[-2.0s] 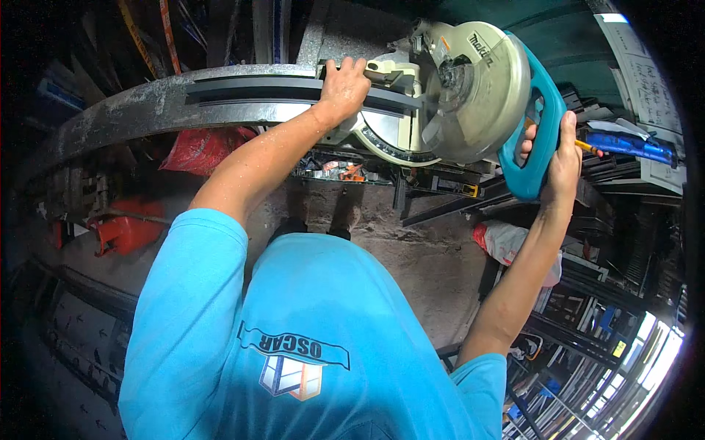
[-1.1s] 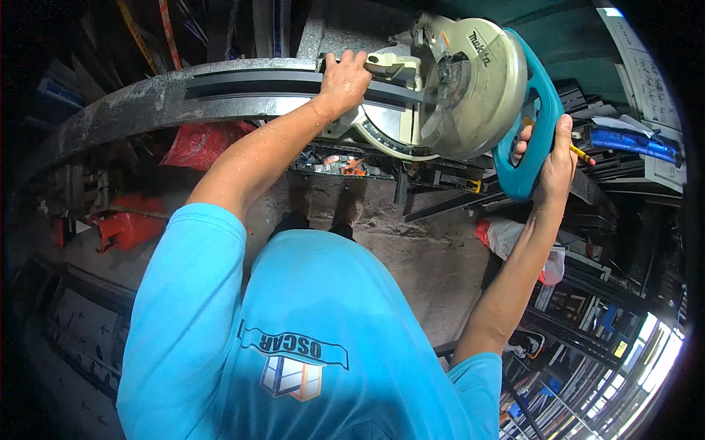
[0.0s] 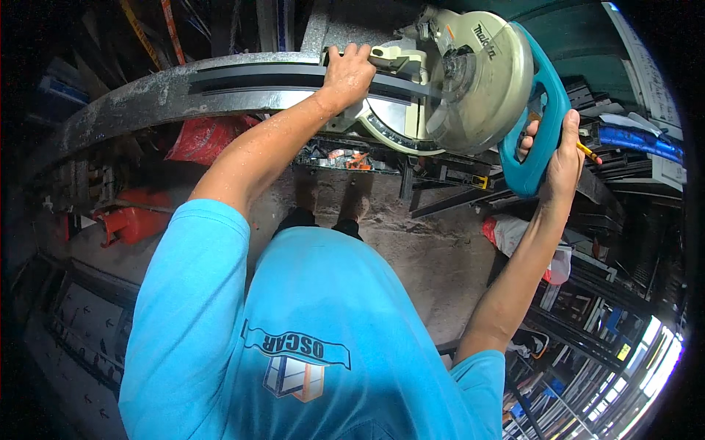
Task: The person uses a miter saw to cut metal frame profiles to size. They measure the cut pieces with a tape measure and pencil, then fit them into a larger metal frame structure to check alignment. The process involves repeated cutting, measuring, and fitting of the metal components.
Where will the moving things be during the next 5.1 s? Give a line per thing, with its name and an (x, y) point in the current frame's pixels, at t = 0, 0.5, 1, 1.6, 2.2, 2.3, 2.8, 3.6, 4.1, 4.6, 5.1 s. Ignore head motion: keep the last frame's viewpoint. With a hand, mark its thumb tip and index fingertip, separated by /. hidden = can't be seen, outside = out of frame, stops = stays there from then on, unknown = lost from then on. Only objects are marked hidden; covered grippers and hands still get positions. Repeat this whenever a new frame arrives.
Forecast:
dark gray metal profile: (308, 77) (309, 76) (310, 77) (311, 76) (310, 76) (308, 76) (288, 75) (267, 90) (293, 77) (306, 74) (320, 76)
Makita miter saw with teal handle: (485, 86) (484, 86) (483, 86) (481, 88) (479, 89) (481, 89) (484, 87) (503, 55) (506, 64) (496, 68) (496, 69)
yellow pencil: (586, 151) (585, 150) (580, 154) (572, 158) (568, 159) (572, 156) (573, 139) (621, 69) hidden hidden hidden
left hand: (361, 83)/(365, 74) (361, 82)/(365, 73) (361, 83)/(363, 73) (360, 82)/(364, 75) (362, 87)/(365, 73) (360, 87)/(363, 73) (328, 80)/(318, 67) (199, 58)/(203, 59) (252, 62)/(241, 87) (321, 87)/(331, 69) (343, 88)/(344, 68)
right hand: (576, 112)/(540, 122) (574, 113)/(539, 124) (571, 117)/(538, 122) (567, 121)/(533, 129) (565, 122)/(531, 129) (566, 120)/(533, 125) (570, 106)/(533, 111) (601, 43)/(569, 56) (604, 41)/(572, 54) (600, 32)/(569, 40) (596, 24)/(565, 31)

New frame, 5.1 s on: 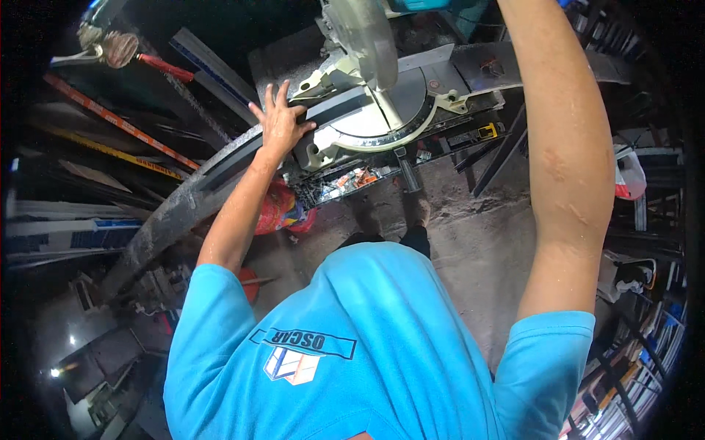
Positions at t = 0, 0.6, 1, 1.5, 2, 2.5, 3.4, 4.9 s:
Makita miter saw with teal handle: (366, 31) (390, 22) (384, 39) (384, 47) (384, 48) (385, 48) (384, 49) (385, 55)
yellow pencil: hidden hidden outside (503, 22) (503, 26) (504, 27) (503, 27) (500, 48)
left hand: (312, 126)/(303, 111) (327, 118)/(319, 104) (325, 118)/(318, 107) (324, 118)/(317, 108) (324, 118)/(318, 106) (324, 118)/(317, 107) (324, 118)/(317, 108) (320, 121)/(311, 110)
right hand: outside outside outside/(444, 17) outside/(452, 35) outside/(452, 33) outside/(453, 35) outside/(452, 35) (457, 12)/(451, 44)

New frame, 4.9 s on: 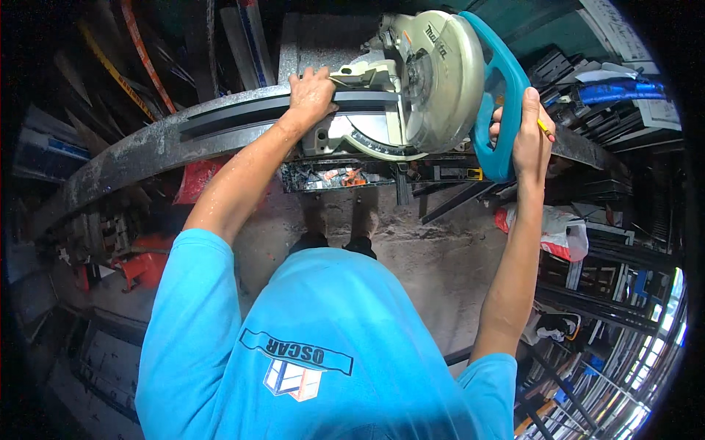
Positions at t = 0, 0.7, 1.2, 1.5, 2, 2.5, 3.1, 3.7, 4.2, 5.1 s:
dark gray metal profile: (289, 106) (297, 155) (391, 225) (432, 237) (390, 210) (360, 222) (322, 248) (337, 250) (276, 247) (300, 199)
Makita miter saw with teal handle: (446, 82) (459, 62) (453, 26) stops
yellow pencil: (544, 128) (535, 165) (461, 213) (491, 235) (484, 202) (482, 169) (480, 245) (380, 244) (387, 223) (378, 240)
yellow and black tape measure: (474, 174) (474, 174) (474, 174) (474, 174) (474, 174) (472, 166) (454, 237) (373, 247) (385, 226) (382, 246)
left hand: (332, 109)/(328, 95) (295, 166)/(285, 155) (363, 220)/(366, 213) (412, 229)/(402, 219) (385, 226)/(371, 213) (363, 233)/(361, 212) (334, 252)/(315, 230) (349, 278)/(338, 242) (290, 246)/(277, 223) (275, 191)/(275, 187)
right hand: (532, 89)/(505, 103) (536, 134)/(551, 123) (452, 210)/(447, 210) (482, 230)/(472, 230) (480, 187)/(480, 191) (468, 165)/(485, 162) (476, 234)/(458, 218) (369, 251)/(364, 228) (374, 245)/(371, 202) (369, 246)/(371, 235)

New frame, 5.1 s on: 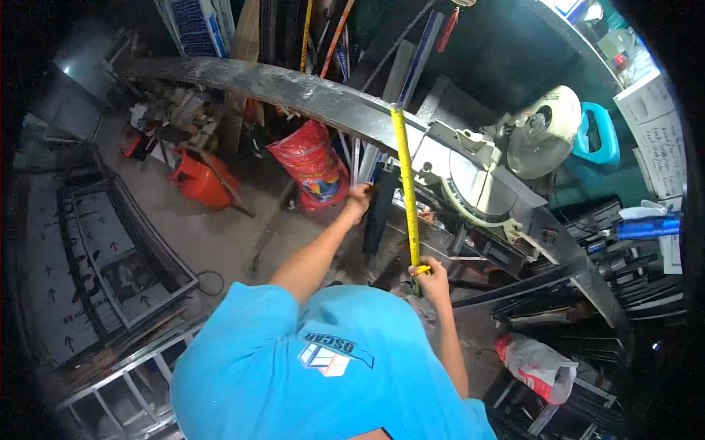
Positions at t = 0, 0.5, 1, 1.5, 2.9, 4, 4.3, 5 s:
dark gray metal profile: (380, 207) (379, 186) (376, 187) (344, 192) (312, 195) (351, 197) (368, 206) (401, 251)
yellow pencil: (421, 269) (426, 288) (421, 279) (441, 284) (440, 272) (516, 264) (518, 265) (454, 333)
yellow and black tape measure: (420, 277) (422, 294) (418, 287) (442, 287) (442, 276) (516, 266) (515, 266) (518, 276)
left hand: (368, 187)/(368, 185) (365, 156)/(392, 165) (364, 157)/(382, 168) (317, 139)/(327, 144) (266, 145)/(295, 147) (316, 141)/(328, 145) (322, 155)/(340, 163) (356, 170)/(376, 184)
right hand: (412, 269)/(417, 263) (415, 287)/(419, 281) (408, 279)/(411, 271) (430, 290)/(436, 277) (434, 280)/(439, 267) (507, 266)/(519, 260) (511, 261)/(525, 262) (456, 325)/(454, 315)

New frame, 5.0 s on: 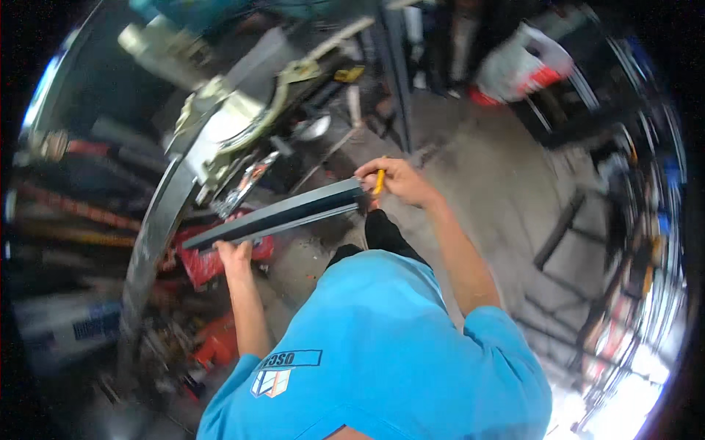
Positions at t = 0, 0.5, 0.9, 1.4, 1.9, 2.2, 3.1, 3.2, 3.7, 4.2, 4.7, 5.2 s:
dark gray metal profile: (278, 217) (361, 215) (492, 208) (580, 228) (616, 242) (622, 254) (652, 313) (654, 317) hidden hidden hidden hidden
yellow pencil: (379, 183) (463, 245) (545, 275) (570, 295) (598, 312) (597, 325) (638, 333) (643, 335) (663, 349) hidden hidden hidden
left hand: (210, 235)/(226, 217) (276, 175)/(298, 173) (440, 141)/(448, 148) (580, 171)/(584, 189) (620, 201)/(621, 216) (632, 229)/(631, 243) (678, 277)/(672, 294) unknown
right hand: (366, 180)/(356, 178) (456, 243)/(451, 240) (546, 269)/(543, 269) (574, 289)/(571, 287) (602, 309)/(598, 306) (602, 319)/(599, 317) (637, 325)/(641, 332) (641, 328)/(646, 336) unknown

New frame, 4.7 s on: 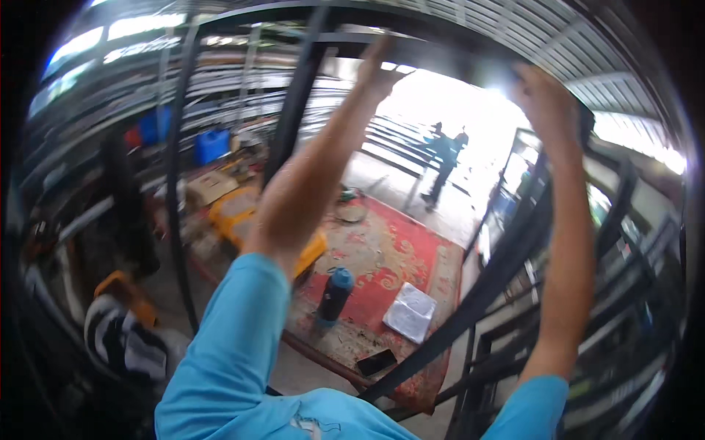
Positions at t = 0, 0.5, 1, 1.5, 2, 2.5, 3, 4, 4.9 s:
dark gray metal profile: (452, 60) (441, 110) (430, 115) (447, 98) (452, 106) (449, 105) (451, 106) (452, 97) (443, 95)
yellow pencil: (499, 132) (478, 143) (461, 152) (494, 128) (562, 195) (567, 189) (572, 184) hidden hidden
left hand: (404, 49)/(394, 37) (371, 49)/(375, 56) (365, 54)/(368, 59) (370, 48)/(376, 55) (367, 51)/(372, 55) (365, 56)/(370, 61) (362, 60)/(367, 63) (372, 58)/(379, 63) (317, 49)/(328, 57)
right hand: (517, 85)/(516, 66) (478, 141)/(480, 142) (468, 149)/(468, 149) (495, 128)/(495, 126) (540, 179)/(545, 170) (548, 175)/(547, 170) (550, 166)/(545, 163) (563, 169)/(557, 158) (578, 175)/(562, 167)

